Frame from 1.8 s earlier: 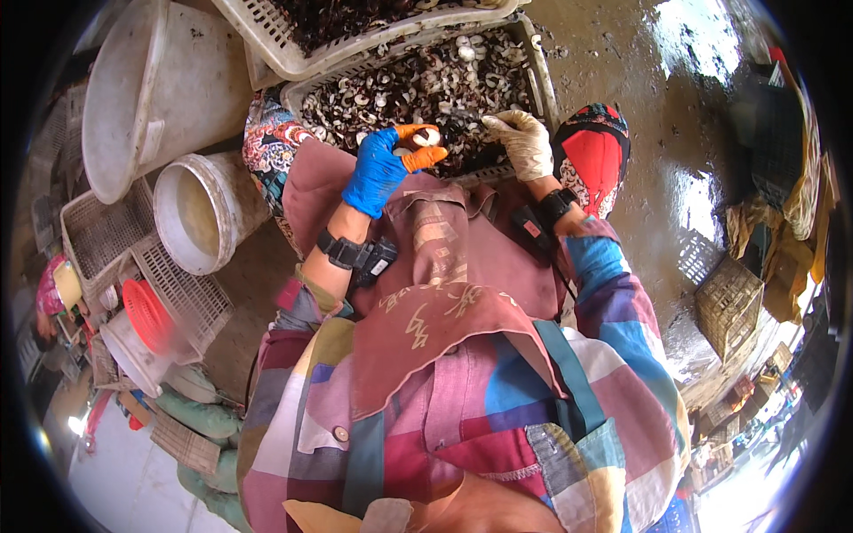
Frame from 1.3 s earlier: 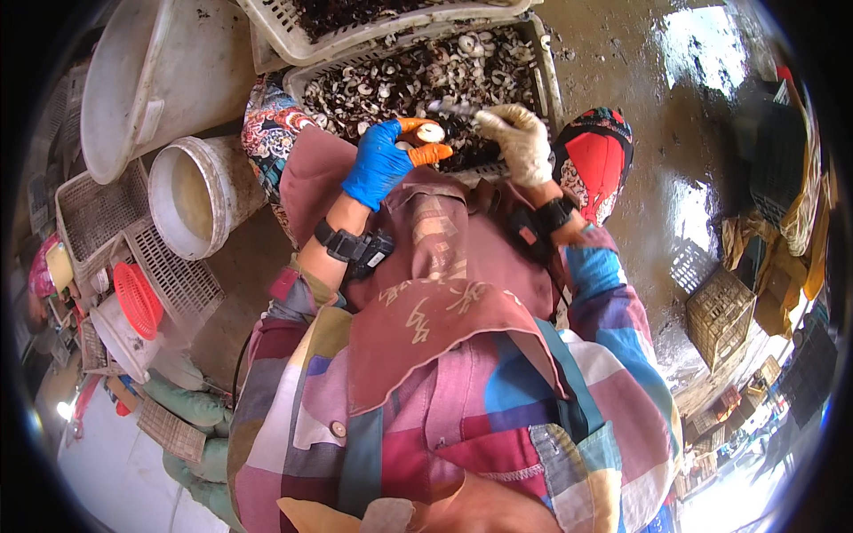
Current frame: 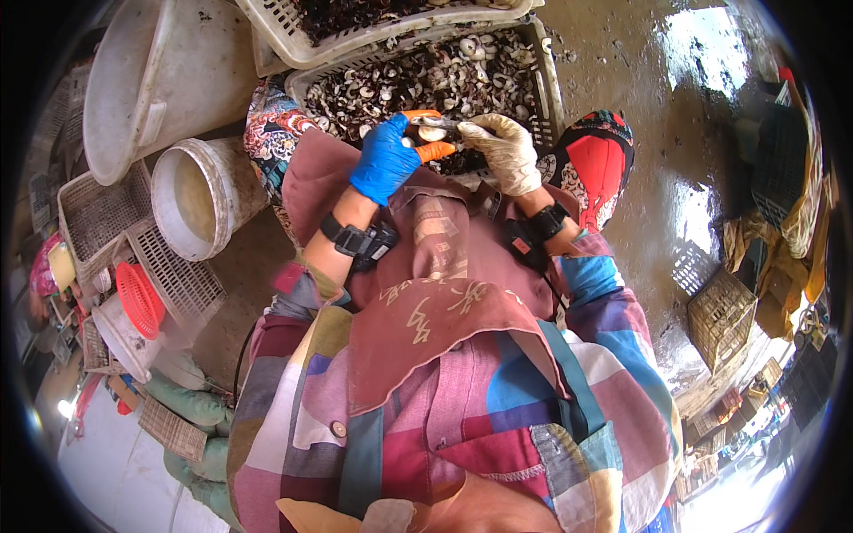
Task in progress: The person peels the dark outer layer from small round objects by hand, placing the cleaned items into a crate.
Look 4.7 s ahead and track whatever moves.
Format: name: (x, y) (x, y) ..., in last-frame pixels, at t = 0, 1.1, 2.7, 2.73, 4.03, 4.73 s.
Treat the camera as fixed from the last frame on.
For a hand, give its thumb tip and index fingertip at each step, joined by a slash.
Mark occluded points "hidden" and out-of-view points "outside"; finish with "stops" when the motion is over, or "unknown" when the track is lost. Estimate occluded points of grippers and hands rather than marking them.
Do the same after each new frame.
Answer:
small metal peeling knife: (439, 124) (449, 124) (420, 109) (427, 96) (443, 101) (478, 96)
round water chestnut: (431, 132) (393, 138) hidden hidden hidden hidden
round water chestnut: hidden (406, 120) (439, 134) (440, 125) (391, 105) hidden
round water chestnut: hidden hidden hidden hidden (408, 91) (437, 118)
left hand: (446, 148)/(439, 118) (428, 134)/(416, 105) (448, 135)/(448, 122) (456, 136)/(456, 123) (436, 103)/(416, 81) (445, 136)/(446, 114)
right hand: (466, 126)/(464, 125) (476, 131)/(478, 130) (457, 108)/(459, 109) (455, 104)/(456, 103) (456, 101)/(453, 112) (498, 104)/(499, 105)

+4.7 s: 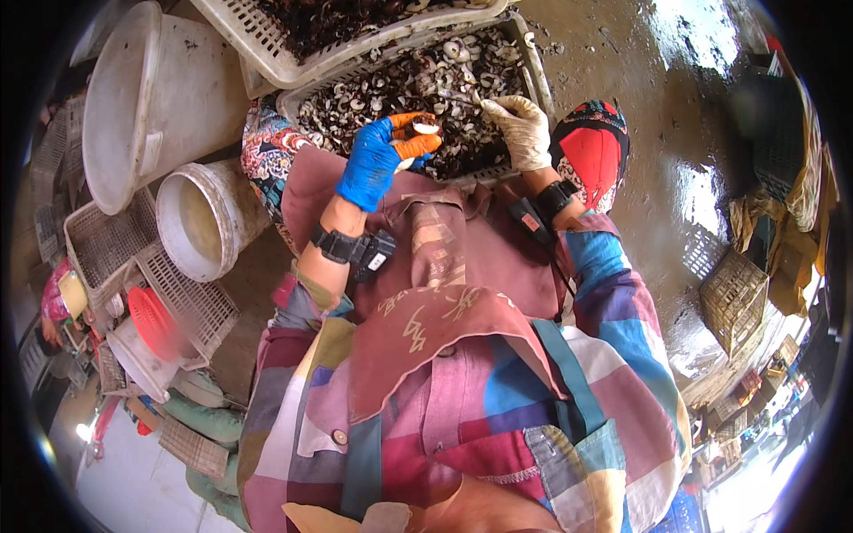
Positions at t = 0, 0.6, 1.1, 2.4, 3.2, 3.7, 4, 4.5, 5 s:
small metal peeling knife: (464, 99) (437, 128) (437, 133) (432, 134) (444, 124) (452, 123) (446, 123) (437, 124) (428, 135)
round water chestnut: (424, 125) (428, 138) (427, 144) (416, 129) (416, 146) (414, 151) (412, 147) (417, 149) (421, 151)
left hand: (433, 143)/(432, 121) (431, 149)/(435, 134) (431, 163)/(436, 143) (421, 139)/(432, 117) (413, 148)/(422, 135) (404, 157)/(421, 142) (402, 153)/(415, 137) (414, 152)/(421, 136) (418, 157)/(427, 144)
right hand: (484, 105)/(486, 105) (458, 130)/(461, 123) (459, 133)/(460, 126) (453, 132)/(457, 123) (465, 125)/(468, 122) (466, 123)/(469, 122) (463, 122)/(466, 121) (458, 126)/(464, 122) (450, 135)/(453, 130)

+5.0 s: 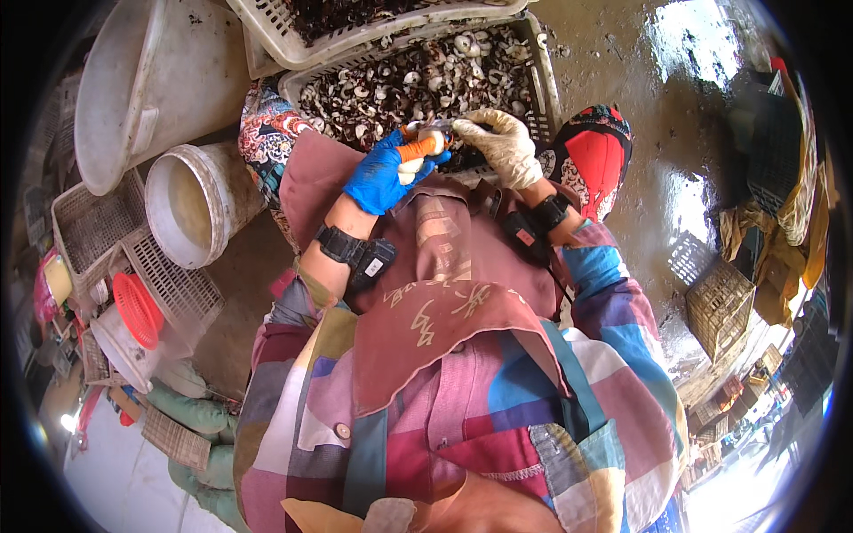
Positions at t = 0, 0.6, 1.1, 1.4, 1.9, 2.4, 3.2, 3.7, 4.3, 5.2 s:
small metal peeling knife: (437, 124) (444, 126) (433, 128) (458, 113) (462, 108) (442, 116) (446, 119) (455, 121) (475, 106) hidden
left hand: (427, 146)/(437, 133) (441, 149)/(416, 97) (426, 131)/(438, 114) (430, 133)/(439, 116) (427, 139)/(438, 124) (426, 140)/(435, 117) (427, 142)/(438, 131) (419, 133)/(423, 110) (107, 107)/(133, 90) outside
right hand: (460, 126)/(463, 121) (467, 130)/(475, 128) (463, 134)/(468, 123) (482, 121)/(486, 113) (483, 115)/(482, 114) (465, 122)/(466, 116) (467, 124)/(470, 118) (475, 125)/(478, 129) (488, 110)/(485, 117) (492, 116)/(486, 121)

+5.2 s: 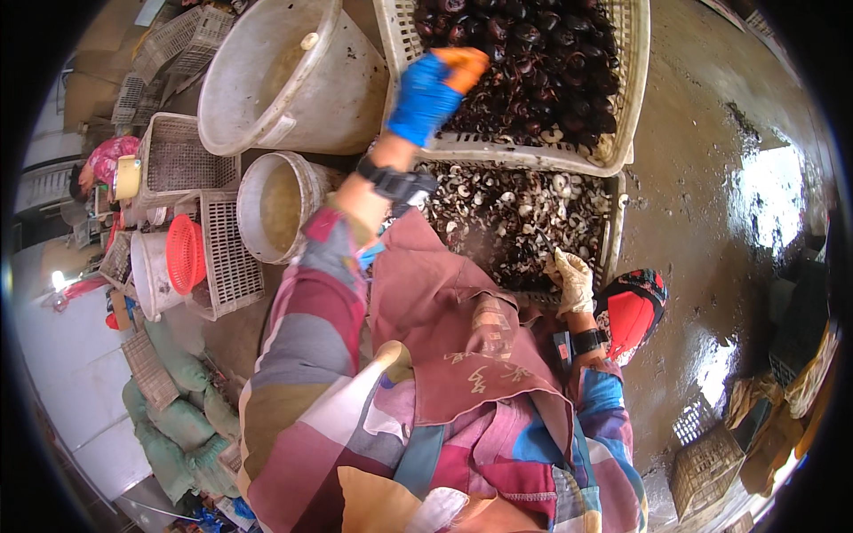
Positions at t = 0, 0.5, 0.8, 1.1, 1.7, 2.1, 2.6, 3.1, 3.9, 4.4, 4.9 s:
small metal peeling knife: hidden hidden (544, 238) (544, 233) (550, 216) (536, 246) (512, 216) (550, 237) (508, 251) (506, 261) (516, 246)
round water chestnut: hidden hidden hidden hidden (519, 202) (508, 237) (510, 241) (514, 248) stops
left hand: (477, 67)/(481, 57) (430, 72)/(430, 56) (525, 127)/(531, 115) (523, 124)/(528, 107) (529, 220)/(533, 191) (506, 256)/(521, 234) (519, 256)/(520, 240) (519, 269)/(524, 247) (515, 269)/(523, 246) (512, 275)/(519, 253) (505, 255)/(516, 239)
right hand: (558, 254)/(553, 256) (556, 247)/(549, 255) (554, 252)/(550, 255) (560, 245)/(553, 247) (570, 233)/(576, 229) (562, 256)/(565, 247) (532, 231)/(533, 227) (565, 248)/(565, 249) (531, 264)/(535, 259) (533, 268)/(537, 263) (542, 257)/(547, 254)

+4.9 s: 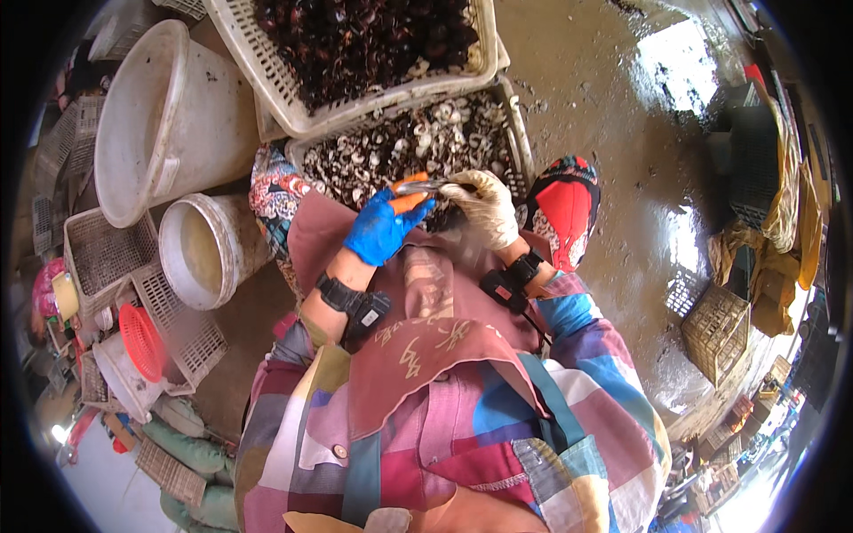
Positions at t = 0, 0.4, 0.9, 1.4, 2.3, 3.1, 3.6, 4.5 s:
small metal peeling knife: (422, 185) (452, 175) (436, 181) (427, 190) (448, 168) (439, 180) (448, 178) (430, 188)

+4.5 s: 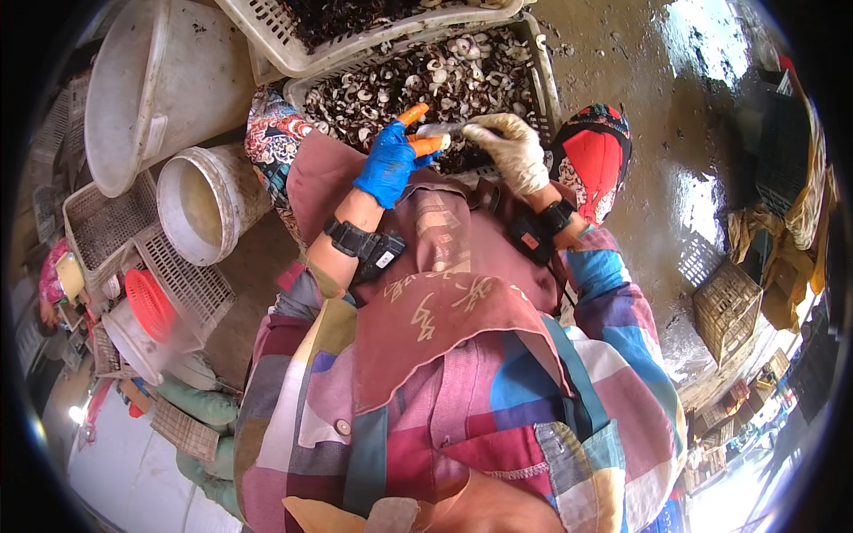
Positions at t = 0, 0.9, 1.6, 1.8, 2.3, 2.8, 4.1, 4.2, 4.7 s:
small metal peeling knife: (444, 128) (439, 127) (495, 74) (510, 61) (524, 54) (518, 59) (433, 119) (445, 113) (436, 123)
round water chestnut: (439, 141) (435, 132) (463, 35) (476, 51) (482, 48) hidden hidden hidden hidden
round water chestnut: hidden hidden hidden hidden hidden outside (427, 127) (429, 134) (434, 134)
left hand: (440, 144)/(432, 112) (435, 138)/(442, 123) (461, 38)/(470, 26) (476, 52)/(480, 36) (478, 34)/(488, 28) outside (440, 141)/(438, 125) (437, 145)/(438, 130) (449, 150)/(445, 130)
right hand: (474, 129)/(475, 125) (474, 131)/(480, 119) (516, 102)/(510, 105) (528, 82)/(529, 81) (544, 75)/(543, 75) (535, 77)/(531, 81) (461, 124)/(464, 118) (473, 119)/(478, 116) (470, 124)/(474, 119)

